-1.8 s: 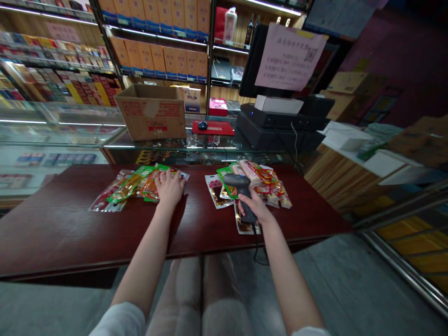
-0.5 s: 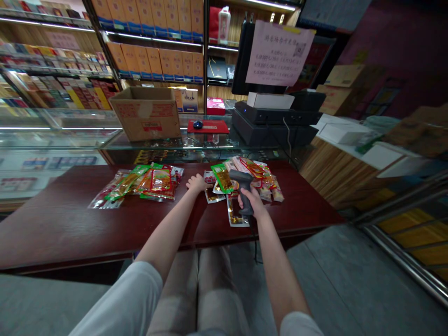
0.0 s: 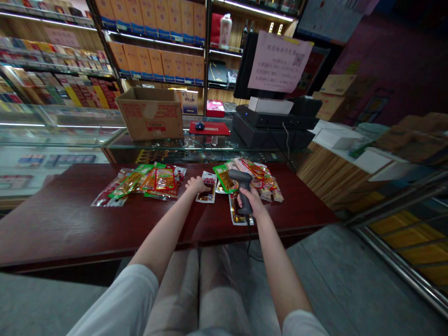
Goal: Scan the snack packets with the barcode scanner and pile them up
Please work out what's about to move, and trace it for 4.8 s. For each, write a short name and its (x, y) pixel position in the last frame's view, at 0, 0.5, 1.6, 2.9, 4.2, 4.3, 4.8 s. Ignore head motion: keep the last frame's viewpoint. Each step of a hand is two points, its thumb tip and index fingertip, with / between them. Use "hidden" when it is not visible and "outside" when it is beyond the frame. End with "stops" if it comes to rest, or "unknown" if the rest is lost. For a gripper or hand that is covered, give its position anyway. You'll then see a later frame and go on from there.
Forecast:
gray barcode scanner: (244, 186) (228, 187) (254, 185) (212, 189) (250, 179) (246, 180) (202, 187)
white packet of dark snack: (206, 188) (186, 172) (155, 176) (151, 179) hidden hidden hidden
green-edged snack packet: (225, 177) (225, 177) (225, 177) (175, 170) (157, 179) stops
white packet of dark snack: hidden hidden (221, 187) hidden hidden (208, 172) (169, 163)
left hand: (211, 190)/(201, 180) (188, 172)/(183, 171) (174, 184)/(171, 179) (175, 171)/(169, 166) unknown
right hand: (240, 188)/(239, 185) (223, 191)/(224, 188) (250, 189)/(249, 188) (207, 193)/(208, 190) (246, 181)/(246, 180) (242, 183)/(241, 182) (198, 190)/(199, 188)

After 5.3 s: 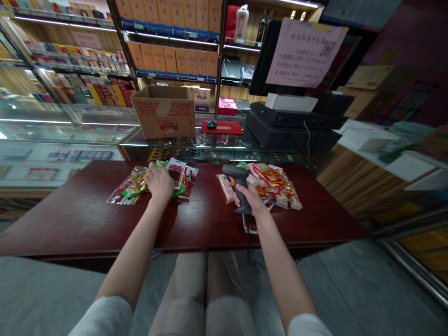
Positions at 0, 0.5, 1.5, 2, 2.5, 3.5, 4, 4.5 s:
gray barcode scanner: (239, 182) (260, 187) (246, 181) (277, 182) (265, 186) (246, 180) (278, 186) (277, 186)
white packet of dark snack: (175, 174) (204, 176) stops
pale stick snack packet: (225, 188) (227, 183) (165, 170) (167, 176) (167, 176) (157, 177) (167, 172) (167, 172)
pale stick snack packet: hidden hidden hidden (245, 173) (226, 171) (189, 176) (199, 191) (199, 191)
left hand: (173, 176)/(168, 164) (231, 190)/(221, 184) (171, 180)/(161, 168) (251, 177)/(238, 173) (225, 182)/(223, 172) (187, 187)/(184, 173) (238, 182)/(228, 179) (232, 184)/(222, 177)
right hand: (236, 185)/(235, 183) (256, 189)/(257, 188) (241, 184)/(240, 182) (272, 184)/(272, 184) (260, 188)/(261, 187) (240, 184)/(240, 181) (273, 189)/(273, 189) (272, 189)/(272, 188)

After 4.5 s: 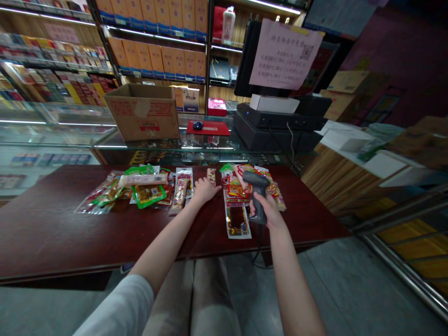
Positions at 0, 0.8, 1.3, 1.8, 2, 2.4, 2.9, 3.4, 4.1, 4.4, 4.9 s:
gray barcode scanner: (258, 189) (196, 198) (229, 187) (262, 188) (262, 191) (247, 191) (233, 194) (199, 189) (248, 190) (246, 196) (208, 199)
pale stick snack packet: (211, 178) (179, 180) (168, 178) (173, 185) (173, 185) (173, 185) hidden hidden hidden hidden hidden
red and clear snack packet: (236, 192) (236, 192) (236, 192) (236, 192) (234, 191) (222, 185) (195, 168) (190, 174) (185, 181) stops
small orange-red snack packet: hidden hidden hidden hidden hidden hidden hidden hidden (228, 190) (209, 184) (176, 176)
left hand: (217, 187)/(207, 180) (173, 185)/(182, 178) (171, 190)/(167, 176) (226, 184)/(222, 188) (221, 181)/(219, 182) (221, 175)/(220, 173) (188, 163)/(188, 157) unknown
right hand: (253, 193)/(254, 191) (188, 204)/(193, 198) (223, 190)/(224, 188) (257, 192)/(257, 189) (256, 193)/(257, 191) (242, 194)/(245, 192) (228, 199)/(230, 196) (194, 194)/(198, 191) (243, 193)/(245, 192) (241, 199)/(244, 198) (204, 204)/(206, 201)

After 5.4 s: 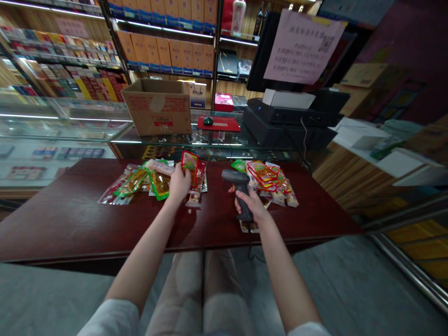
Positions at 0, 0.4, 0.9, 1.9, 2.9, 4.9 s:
gray barcode scanner: (240, 187) (275, 189) (272, 189) (234, 181) (291, 172) (285, 177)
small orange-red snack packet: (189, 168) (187, 178) stops
white packet of dark snack: (249, 218) (249, 218) (232, 189) (185, 162) (190, 169) (190, 169)
pale stick snack packet: hidden hidden hidden hidden (236, 178) (175, 173)
left hand: (188, 171)/(187, 165) (222, 184)/(220, 181) (225, 176)/(226, 174) (176, 157)/(171, 149) (243, 189)/(236, 177) (254, 171)/(247, 173)
right hand: (236, 191)/(236, 189) (270, 191)/(269, 188) (268, 191)/(265, 189) (230, 184)/(229, 181) (288, 170)/(286, 170) (283, 173)/(275, 175)

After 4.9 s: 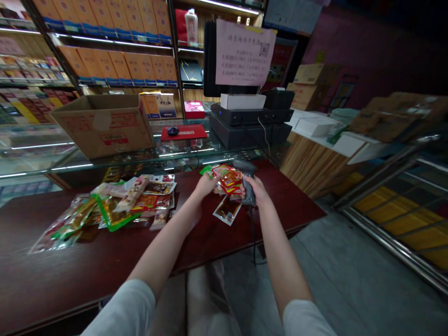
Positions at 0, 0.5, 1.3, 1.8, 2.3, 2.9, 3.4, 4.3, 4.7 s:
gray barcode scanner: (247, 178) (254, 181) (213, 194) (249, 187) (250, 193) (226, 194) (244, 190) (239, 192) (220, 193)
small orange-red snack packet: (223, 175) (205, 172) (164, 180) (151, 189) (151, 189) (151, 189) (151, 189) (151, 189) hidden
small orange-red snack packet: hidden hidden hidden (216, 197) (210, 182) (189, 178) (148, 187) (151, 191) (151, 191)
small orange-red snack packet: hidden hidden hidden hidden hidden (220, 202) (220, 202) (183, 180) (178, 180)
left hand: (220, 176)/(215, 179) (205, 171)/(201, 168) (160, 177)/(157, 171) (201, 190)/(196, 189) (209, 181)/(205, 180) (188, 178)/(186, 174) (146, 179)/(138, 173) (188, 176)/(197, 175) (182, 177)/(194, 175)
right hand: (244, 175)/(238, 177) (249, 181)/(247, 182) (208, 196)/(209, 194) (243, 188)/(245, 188) (243, 194)/(245, 193) (220, 196)/(222, 195) (238, 191)/(240, 189) (233, 194)/(235, 191) (214, 195)/(216, 193)

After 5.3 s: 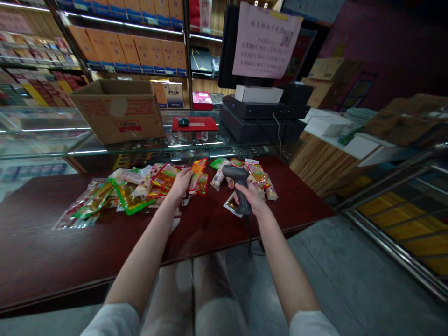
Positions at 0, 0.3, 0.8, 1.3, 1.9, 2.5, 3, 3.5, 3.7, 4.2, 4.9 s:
gray barcode scanner: (240, 183) (252, 182) (263, 177) (251, 183) (248, 178) (261, 169) (254, 173) (254, 174) (258, 173) (266, 172) (265, 171)
small orange-red snack packet: (198, 168) (159, 177) (167, 180) stops
pale stick snack packet: (219, 175) (219, 175) (222, 171) (209, 166) (194, 176) (194, 183) (194, 183) hidden hidden hidden hidden
green-edged snack packet: (218, 164) (218, 164) (218, 164) (218, 164) (218, 164) (224, 168) (198, 159) (197, 169) (192, 177) (197, 178) (197, 178)
left hand: (192, 172)/(195, 168) (157, 175)/(150, 164) (223, 182)/(215, 175) (201, 176)/(203, 164) (196, 185)/(187, 174) (220, 167)/(214, 165) (184, 160)/(180, 160) (185, 165)/(182, 162) (184, 167)/(179, 158) (220, 171)/(219, 170) (235, 165)/(230, 167)
right hand: (235, 184)/(235, 182) (246, 184)/(246, 184) (259, 177)/(257, 180) (245, 185)/(245, 183) (244, 179)/(242, 178) (261, 167)/(255, 171) (251, 174)/(248, 177) (252, 175)/(249, 177) (257, 173)/(252, 173) (269, 168)/(258, 171) (271, 169)/(259, 170)

